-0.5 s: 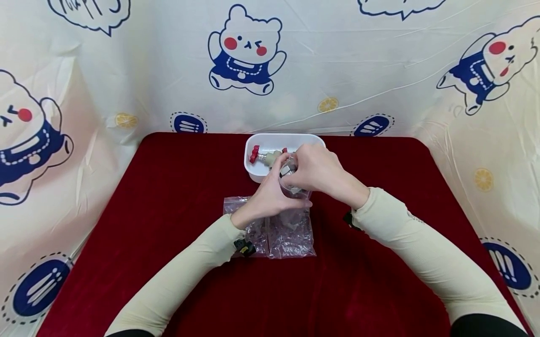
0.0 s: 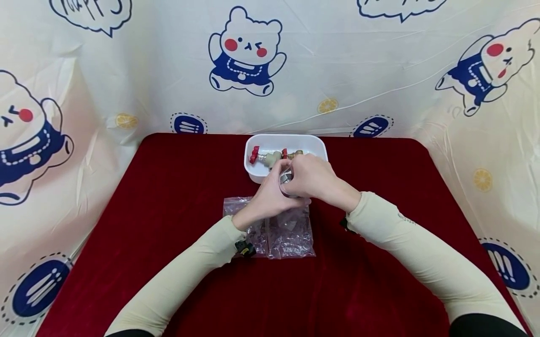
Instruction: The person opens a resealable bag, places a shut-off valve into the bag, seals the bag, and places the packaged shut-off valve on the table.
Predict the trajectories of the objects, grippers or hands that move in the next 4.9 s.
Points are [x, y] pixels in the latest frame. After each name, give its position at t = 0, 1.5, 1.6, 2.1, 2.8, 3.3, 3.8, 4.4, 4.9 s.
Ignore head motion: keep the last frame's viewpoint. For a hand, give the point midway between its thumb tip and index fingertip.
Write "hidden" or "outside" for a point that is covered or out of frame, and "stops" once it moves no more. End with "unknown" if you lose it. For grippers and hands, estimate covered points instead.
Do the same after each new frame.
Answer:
clear resealable plastic bag: [292, 208] [291, 215] [291, 214] [289, 200] [291, 198] [290, 197] [288, 196] [295, 199] [298, 201]
silver shut-off valve with red handwheel: [286, 178] [283, 185] [283, 186] [287, 199] [286, 199] [287, 200] [288, 205] [291, 203] [299, 208]
left hand: [295, 182] [291, 185] [294, 183] [276, 169] [273, 175] [274, 174] [266, 171] [264, 178] [275, 186]
right hand: [286, 183] [281, 192] [281, 192] [282, 191] [291, 214] [292, 209] [294, 204] [312, 190] [318, 195]

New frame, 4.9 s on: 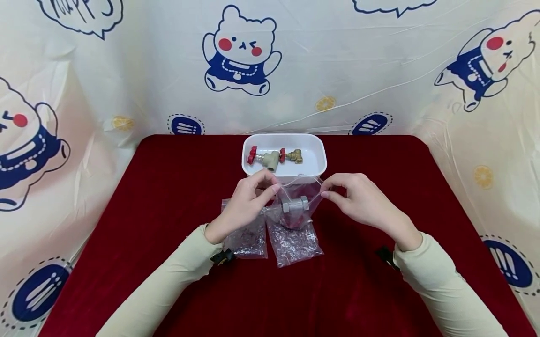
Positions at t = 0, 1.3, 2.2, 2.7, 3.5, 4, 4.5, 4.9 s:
clear resealable plastic bag: [294, 201] [299, 200] [300, 203] [300, 205] [295, 208] [291, 212] stops
left hand: [271, 187] [286, 197] [282, 200] [271, 195] stops
right hand: [314, 195] [317, 184] [317, 181] [321, 184] [283, 191] [274, 194] stops

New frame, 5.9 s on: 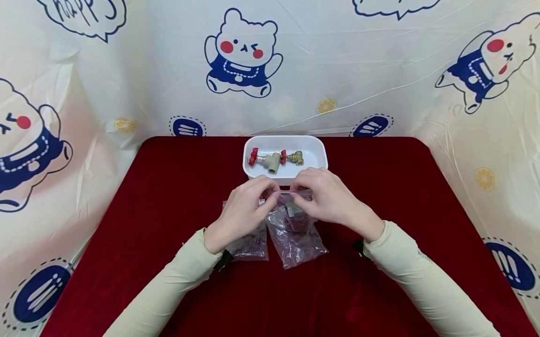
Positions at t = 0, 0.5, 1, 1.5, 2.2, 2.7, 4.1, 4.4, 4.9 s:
right hand: [286, 195] [288, 195] [289, 194] [293, 194] [297, 194] [300, 195] [305, 196] [310, 195] [309, 195]

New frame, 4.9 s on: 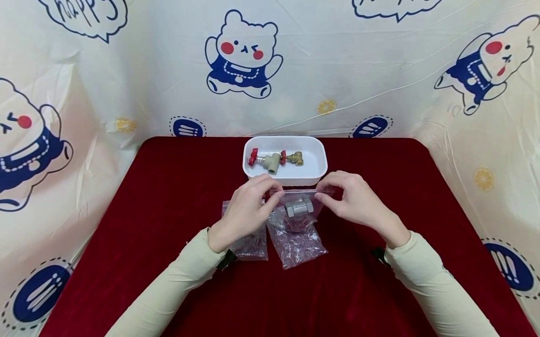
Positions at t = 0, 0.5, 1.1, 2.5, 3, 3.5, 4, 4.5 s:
left hand: [275, 194] [275, 195] [274, 195] [275, 194] [280, 196] [278, 195] [280, 197] [290, 213]
right hand: [309, 196] [308, 196] [316, 196] [319, 195] [312, 196] [311, 197] [296, 197] [295, 198]

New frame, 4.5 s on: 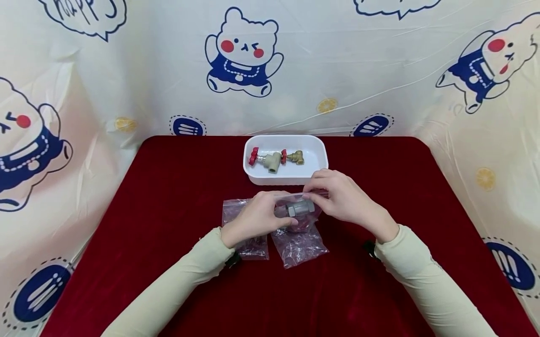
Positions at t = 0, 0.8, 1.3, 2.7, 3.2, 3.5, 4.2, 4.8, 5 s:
clear resealable plastic bag: [301, 211] [300, 211] [299, 212] [304, 206] [314, 196] [320, 192] [335, 192] [346, 188] [351, 187]
silver shut-off valve with red handwheel: [300, 213] [302, 212] [300, 213] [305, 209] [317, 201] [324, 199] [339, 199] [350, 195] [354, 194]
left hand: [291, 212] [288, 202] [276, 195] [268, 195] stops
right hand: [296, 197] [296, 199] [296, 200] [303, 192] [315, 183] [322, 179] [335, 178] [347, 174] [351, 173]

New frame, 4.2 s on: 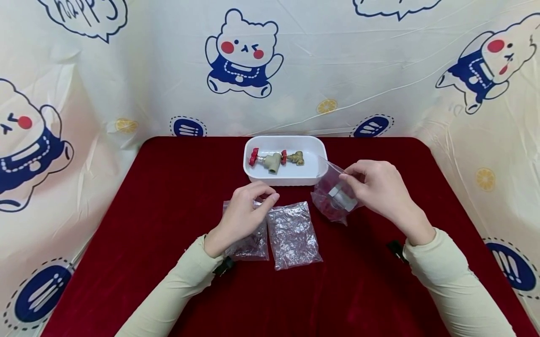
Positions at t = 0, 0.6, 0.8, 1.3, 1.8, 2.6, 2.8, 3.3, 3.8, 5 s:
clear resealable plastic bag: [335, 193] [346, 188] [351, 187] [358, 181] [369, 175] [388, 167] stops
silver shut-off valve with red handwheel: [338, 199] [350, 196] [354, 195] [360, 188] [370, 183] [388, 173] stops
right hand: [335, 178] [347, 174] [350, 173] [358, 166] [371, 160] [394, 150] [397, 149] [394, 149] [398, 151] [406, 156]

